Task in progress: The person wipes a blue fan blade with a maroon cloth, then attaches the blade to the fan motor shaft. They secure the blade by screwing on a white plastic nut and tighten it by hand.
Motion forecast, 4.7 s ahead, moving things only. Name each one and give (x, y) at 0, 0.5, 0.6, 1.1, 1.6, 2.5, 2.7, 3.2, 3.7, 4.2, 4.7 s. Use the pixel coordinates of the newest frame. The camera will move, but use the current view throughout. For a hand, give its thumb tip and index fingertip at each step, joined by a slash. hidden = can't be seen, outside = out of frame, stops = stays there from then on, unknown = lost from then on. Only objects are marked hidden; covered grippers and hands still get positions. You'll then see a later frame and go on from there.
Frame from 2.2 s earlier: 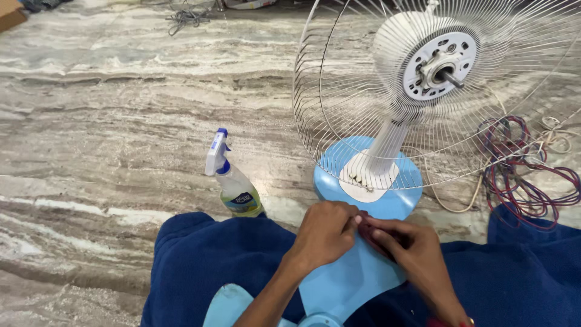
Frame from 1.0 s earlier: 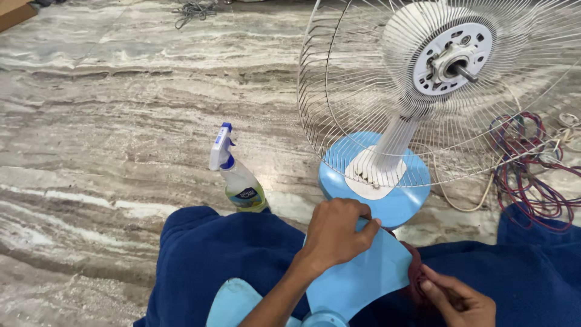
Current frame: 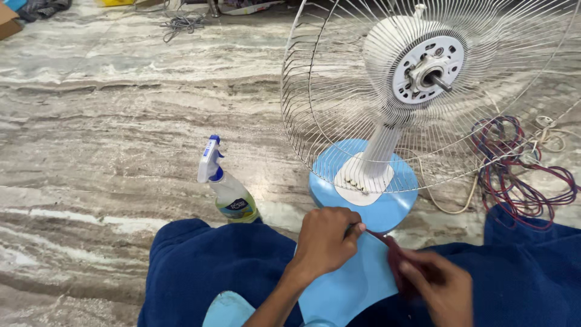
blue three-bladed fan propeller: (319, 323) (321, 322) (321, 321) (320, 323) (321, 318) outside outside outside (364, 293) (368, 267) (358, 268)
maroon cloth: (399, 265) (396, 261) (406, 270) (395, 251) (402, 270) (372, 229) (382, 235) (395, 270) (388, 239) (402, 254) (405, 257)
left hand: (362, 228)/(359, 228) (364, 226)/(359, 228) (364, 226)/(360, 227) (367, 226)/(362, 226) (367, 227)/(362, 227) (357, 218)/(360, 214) (356, 219)/(353, 215) (344, 200)/(338, 198) (298, 142)/(292, 145) (243, 230)/(251, 226) (233, 233)/(248, 237)
right hand: (405, 268)/(404, 255) (405, 265)/(402, 253) (417, 281)/(416, 270) (403, 253)/(402, 244) (412, 279)/(411, 268) (379, 230)/(377, 223) (398, 248)/(398, 241) (415, 269)/(412, 261) (413, 234)/(411, 221) (471, 224)/(469, 215) (468, 205)/(474, 191)

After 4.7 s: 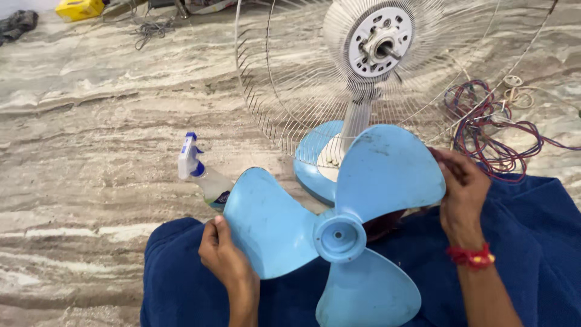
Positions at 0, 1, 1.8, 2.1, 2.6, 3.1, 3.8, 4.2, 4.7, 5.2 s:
blue three-bladed fan propeller: (340, 236) (327, 244) (314, 249) (320, 258) (319, 254) (360, 273) (367, 273) (362, 279) (364, 277) (368, 292)
maroon cloth: (386, 223) (438, 141) (419, 188) (381, 139) (399, 169) (363, 163) (348, 171) (399, 201) (346, 179) (402, 200)
left hand: (218, 216)/(233, 220) (343, 137)/(341, 139) (315, 146)/(317, 141) (329, 155)/(330, 159) (279, 150)/(282, 153) (300, 191)/(300, 195) (321, 180)/(319, 185) (309, 184)/(308, 196) (316, 186)/(316, 195) (311, 189)/(311, 203)
right hand: (438, 166)/(442, 152) (410, 138)/(408, 125) (409, 164)/(408, 152) (386, 149)/(384, 134) (396, 146)/(394, 134) (355, 172)/(347, 162) (332, 180)/(326, 172) (396, 191)/(390, 184) (339, 186)/(332, 177) (391, 192)/(384, 182)

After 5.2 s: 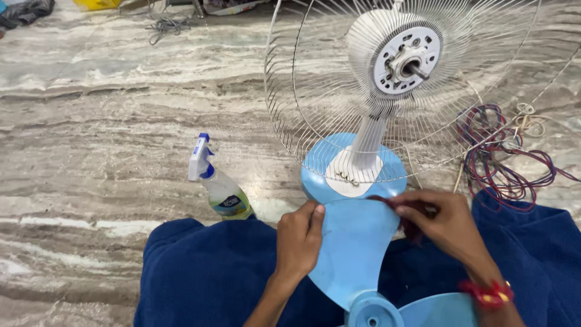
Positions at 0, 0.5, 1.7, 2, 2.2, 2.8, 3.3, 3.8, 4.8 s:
blue three-bladed fan propeller: (373, 315) (379, 318) (399, 318) (391, 322) (353, 317) (321, 303) (317, 301) (318, 285) (321, 291)
maroon cloth: (410, 221) (366, 199) (388, 186) (364, 200) (374, 211) (389, 214) (385, 205) (411, 219) (423, 228)
left hand: (321, 204)/(319, 217) (334, 207)/(329, 216) (318, 213)/(316, 223) (342, 217)/(328, 214) (293, 213)/(279, 215) (243, 232)/(232, 237) (347, 219)/(337, 219) (336, 193)/(326, 209) (336, 193)/(329, 208)
right hand: (400, 211)/(393, 201) (373, 207)/(365, 196) (390, 190)/(378, 181) (357, 202)/(345, 196) (419, 190)/(413, 179) (396, 214)/(392, 207) (368, 206)/(365, 198) (400, 221)/(400, 211) (419, 234)/(417, 223)

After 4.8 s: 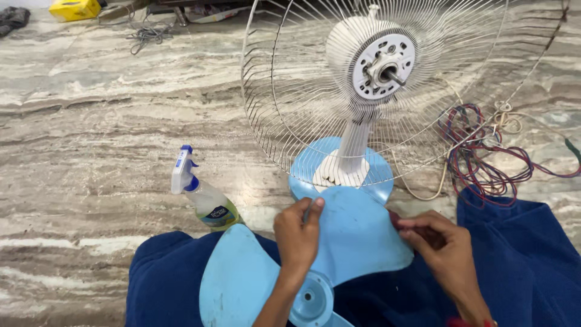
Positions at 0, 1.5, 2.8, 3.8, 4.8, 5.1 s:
blue three-bladed fan propeller: (309, 297) (337, 293) (303, 276) (286, 270) (279, 266) (291, 276)
maroon cloth: (407, 227) (397, 197) (394, 221) (410, 198) (411, 229) (401, 179)
left hand: (320, 198)/(314, 213) (276, 206)/(288, 225) (257, 169)/(244, 170) (360, 204)/(341, 203) (302, 172)/(295, 192) (330, 187)/(320, 198)
right hand: (403, 233)/(401, 223) (391, 191)/(384, 178) (435, 208)/(425, 195) (403, 206)/(397, 189) (402, 210)/(396, 200) (397, 187)/(390, 175)

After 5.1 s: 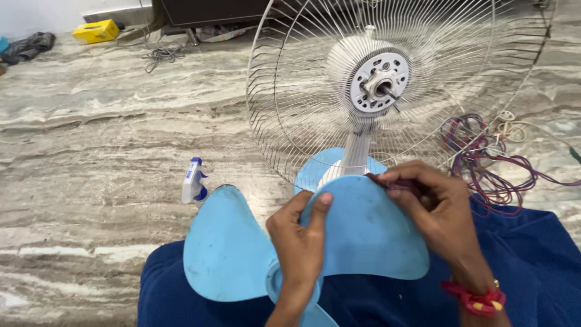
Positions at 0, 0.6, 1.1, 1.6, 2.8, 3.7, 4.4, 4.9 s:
blue three-bladed fan propeller: (293, 280) (294, 243) (317, 215) (382, 162) (446, 208) (444, 146) (418, 112) (422, 111)
maroon cloth: (399, 186) (350, 239) (367, 255) stops
left hand: (330, 194)/(321, 205) (236, 182)/(256, 206) (216, 172)/(237, 156) (379, 191)/(329, 153) (423, 201)/(412, 191) (413, 210)/(404, 191) (424, 129)/(387, 109) (425, 119)/(396, 102)
right hand: (395, 194)/(388, 182) (371, 268)/(362, 251) (470, 242)/(427, 212) (505, 155)/(514, 143) (510, 216)/(483, 178) (469, 131)/(477, 108) (438, 108)/(427, 87) (449, 110)/(435, 86)

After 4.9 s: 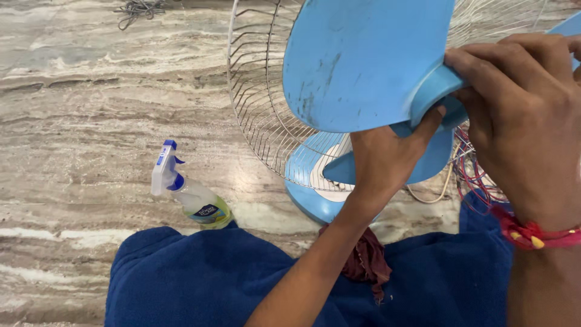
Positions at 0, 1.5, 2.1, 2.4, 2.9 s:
blue three-bladed fan propeller: (442, 100) (421, 81) (414, 76) (414, 70) (414, 68)
left hand: (444, 109)/(411, 86) (415, 89)/(384, 83) (405, 84)/(377, 77) (402, 83)/(380, 79) (403, 76)/(377, 63)
right hand: (476, 101)/(465, 70) (443, 83)/(440, 52) (443, 81)/(448, 64) (413, 82)/(420, 79) (411, 78)/(423, 85)

